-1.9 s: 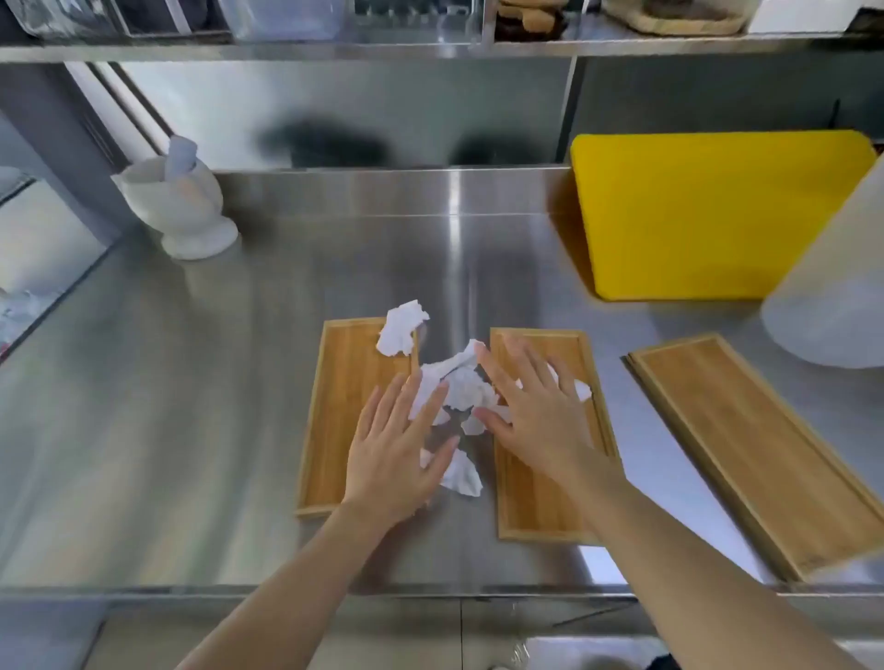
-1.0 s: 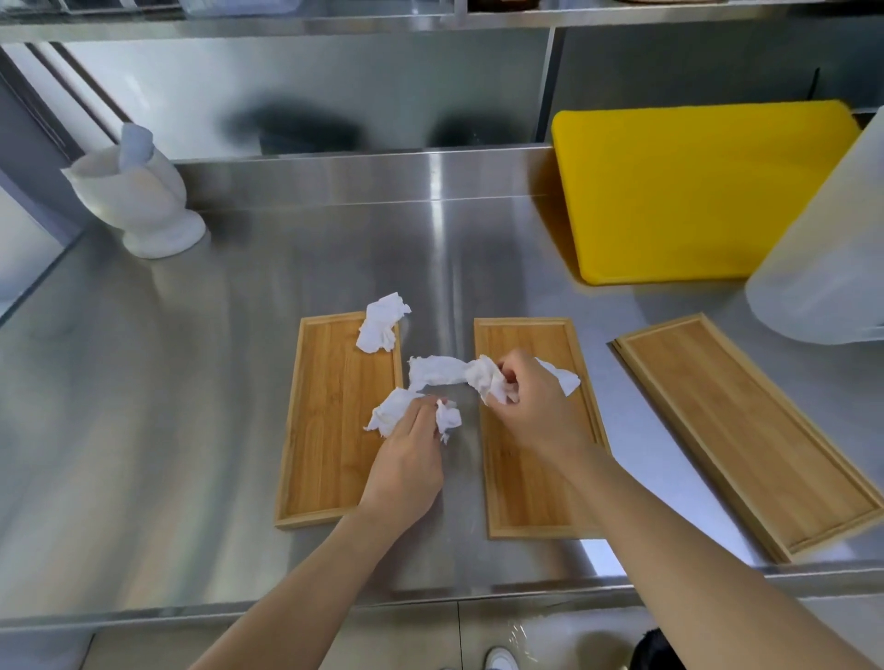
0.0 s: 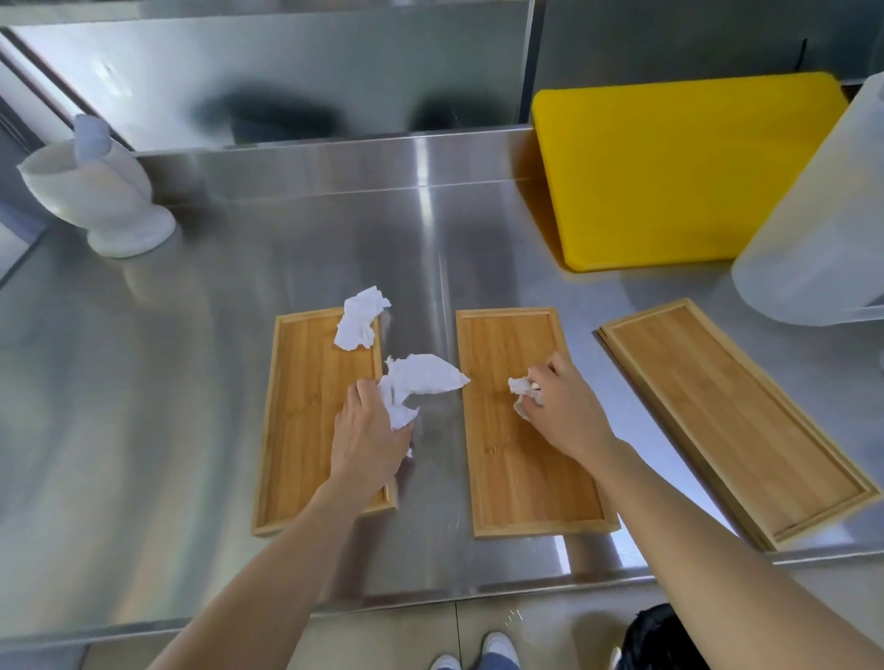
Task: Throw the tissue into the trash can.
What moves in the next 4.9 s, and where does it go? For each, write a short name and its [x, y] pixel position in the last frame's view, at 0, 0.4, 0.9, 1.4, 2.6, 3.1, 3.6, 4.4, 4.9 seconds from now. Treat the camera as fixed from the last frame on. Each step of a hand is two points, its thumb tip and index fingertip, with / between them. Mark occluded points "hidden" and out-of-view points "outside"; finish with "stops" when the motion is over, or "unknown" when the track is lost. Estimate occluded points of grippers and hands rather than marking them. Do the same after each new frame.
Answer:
crumpled white tissue wad: [398, 410] [362, 360] [352, 334] [366, 313] [718, 468] outside outside outside outside
crumpled white tissue wad: [525, 392] [510, 367] [411, 367] [446, 341] [769, 513] outside outside outside outside
left hand: [416, 404]/[382, 386] [370, 376]/[367, 357] [362, 342]/[366, 345] [365, 315]/[348, 289] [740, 491]/[706, 502] outside outside outside outside
right hand: [520, 387]/[524, 372] [509, 359]/[490, 332] [424, 358]/[432, 373] [423, 328]/[431, 328] outside/[875, 579] outside outside outside outside

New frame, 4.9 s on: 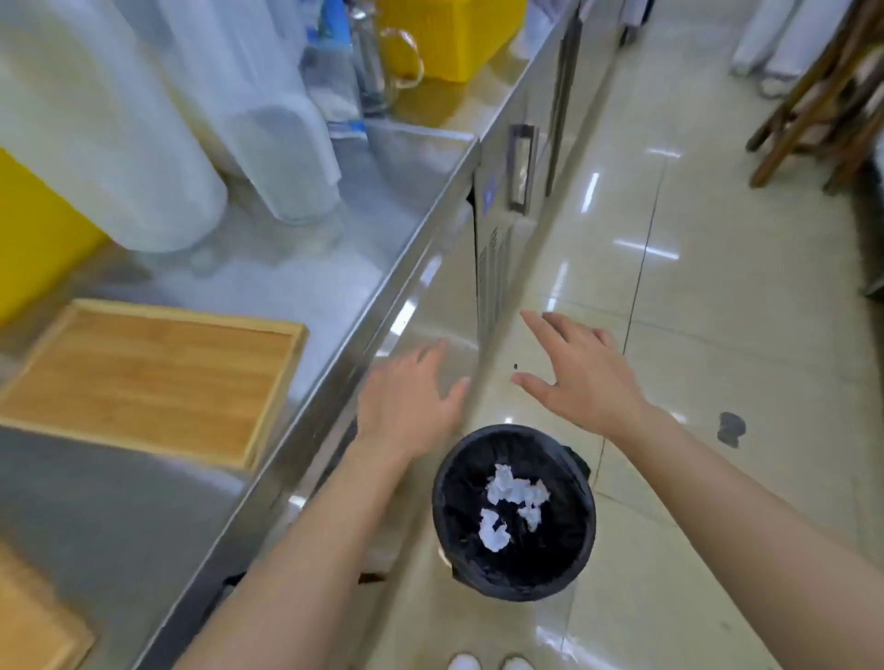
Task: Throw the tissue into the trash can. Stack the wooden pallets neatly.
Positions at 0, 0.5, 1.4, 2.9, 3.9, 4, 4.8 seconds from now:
rectangular bamboo tray: [30, 622] [30, 622] outside [174, 361] [179, 375] [174, 384] outside
rectangular bamboo tray: [159, 380] [159, 380] [159, 380] [159, 380] [37, 434] [30, 440] [108, 624]
left hand: [466, 372]/[445, 327] [7, 337]/outside outside [91, 417]/[135, 434] [101, 398]/[57, 412] [101, 404]/[52, 421] outside
right hand: [512, 369]/[522, 298] [205, 285]/[178, 130] outside [182, 279]/[199, 295] [186, 303]/[187, 318] [186, 309]/[187, 328] [17, 468]/[12, 495]

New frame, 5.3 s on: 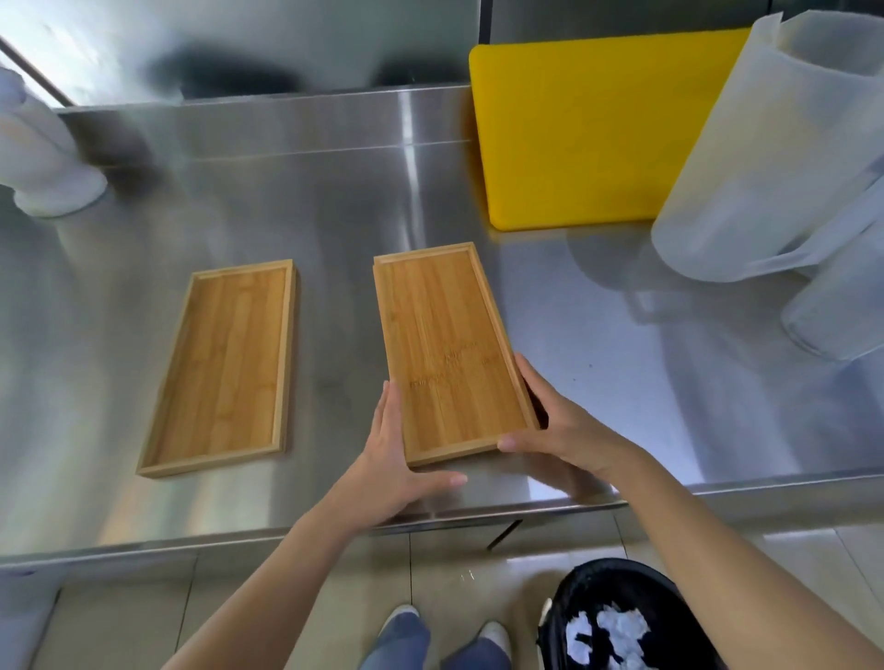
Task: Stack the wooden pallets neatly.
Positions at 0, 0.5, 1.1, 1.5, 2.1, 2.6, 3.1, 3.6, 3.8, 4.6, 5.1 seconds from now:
rectangular bamboo tray: [226, 363] [226, 363] [226, 363] [226, 363] [226, 363] [216, 364] [250, 348] [437, 317] [452, 328] [452, 336] [448, 327]
rectangular bamboo tray: [449, 348] [448, 343] [448, 343] [447, 342] [447, 342] [447, 342] [447, 342] [447, 342] [447, 342] [464, 445] [470, 435]
left hand: [479, 475]/[409, 366] [441, 453]/[397, 371] [439, 454]/[396, 373] [419, 436]/[367, 367] [190, 419]/[138, 394] [154, 409]/[140, 396] [174, 382]/[180, 382] [381, 349]/[384, 371] [399, 368]/[393, 402] [465, 456]/[384, 369] [446, 438]/[395, 371]
right hand: [485, 440]/[506, 354] [496, 440]/[507, 353] [495, 440]/[514, 357] [484, 387]/[517, 318] [224, 420]/[279, 362] [204, 384]/[279, 346] [287, 362]/[310, 331] [501, 335]/[496, 329] [520, 342]/[513, 344] [487, 434]/[515, 340] [483, 428]/[505, 344]

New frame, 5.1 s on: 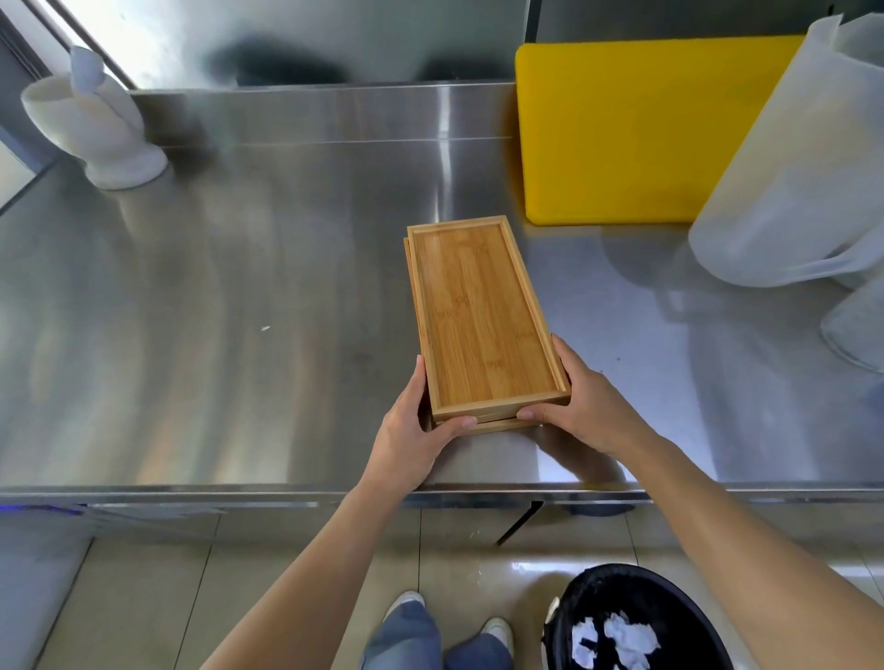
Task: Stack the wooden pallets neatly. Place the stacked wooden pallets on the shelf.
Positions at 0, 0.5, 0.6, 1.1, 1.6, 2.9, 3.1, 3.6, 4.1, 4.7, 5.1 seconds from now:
rectangular bamboo tray: [481, 311] [480, 313] [479, 313] [481, 312] [482, 315] [470, 324] [466, 324] [450, 278] outside outside outside
rectangular bamboo tray: [495, 416] [496, 415] [495, 416] [492, 417] [490, 423] [468, 437] [465, 436] [458, 390] [365, 115] outside outside
rectangular bamboo tray: [495, 427] [495, 425] [494, 426] [491, 426] [490, 429] [468, 447] [465, 446] [457, 397] [345, 101] outside outside
left hand: [473, 414]/[427, 348] [469, 418]/[426, 348] [468, 419]/[425, 349] [467, 425]/[421, 353] [457, 431]/[415, 355] [426, 356]/[434, 383] [425, 354]/[427, 378] [397, 302]/[393, 296] outside/[291, 1] outside outside
right hand: [510, 407]/[536, 330] [509, 409]/[534, 332] [509, 410]/[534, 333] [507, 416]/[538, 333] [509, 422]/[540, 341] [532, 360]/[519, 369] [526, 347]/[520, 350] [513, 293]/[504, 293] outside outside outside

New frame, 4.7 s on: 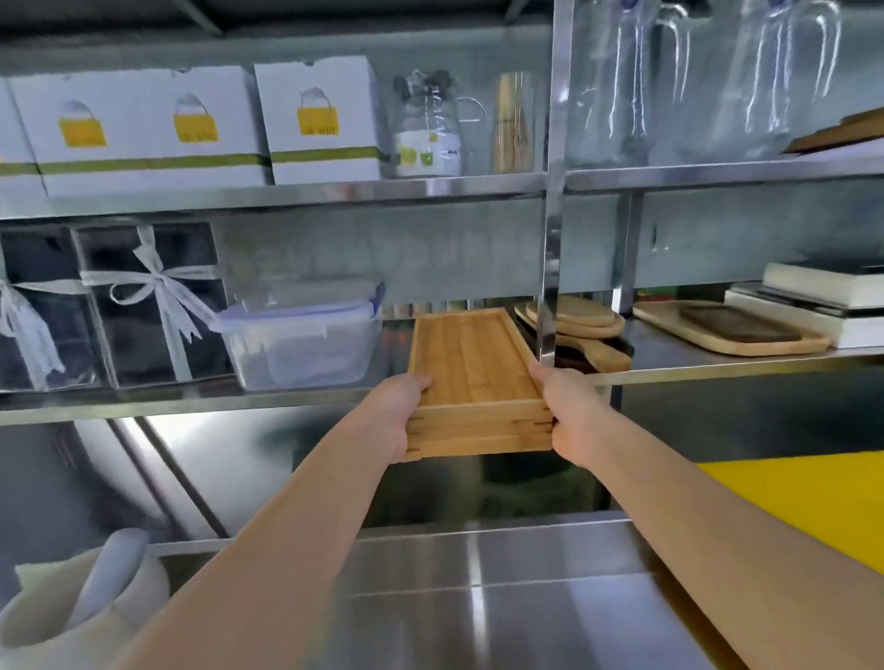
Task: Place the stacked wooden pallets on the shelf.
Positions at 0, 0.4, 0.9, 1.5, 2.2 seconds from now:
rectangular bamboo tray: [471, 359] [461, 349] [463, 349] [452, 334] [454, 336]
rectangular bamboo tray: [478, 431] [461, 396] [466, 391] [457, 367] [458, 365]
rectangular bamboo tray: [478, 446] [462, 407] [466, 404] [457, 378] [459, 378]
left hand: [439, 374]/[418, 389] [433, 355]/[436, 363] [431, 402]/[431, 386] [424, 374]/[412, 371] [415, 355]/[419, 349]
right hand: [530, 362]/[528, 371] [504, 347]/[500, 359] [489, 406]/[490, 369] [479, 374]/[499, 345] [496, 345]/[490, 348]

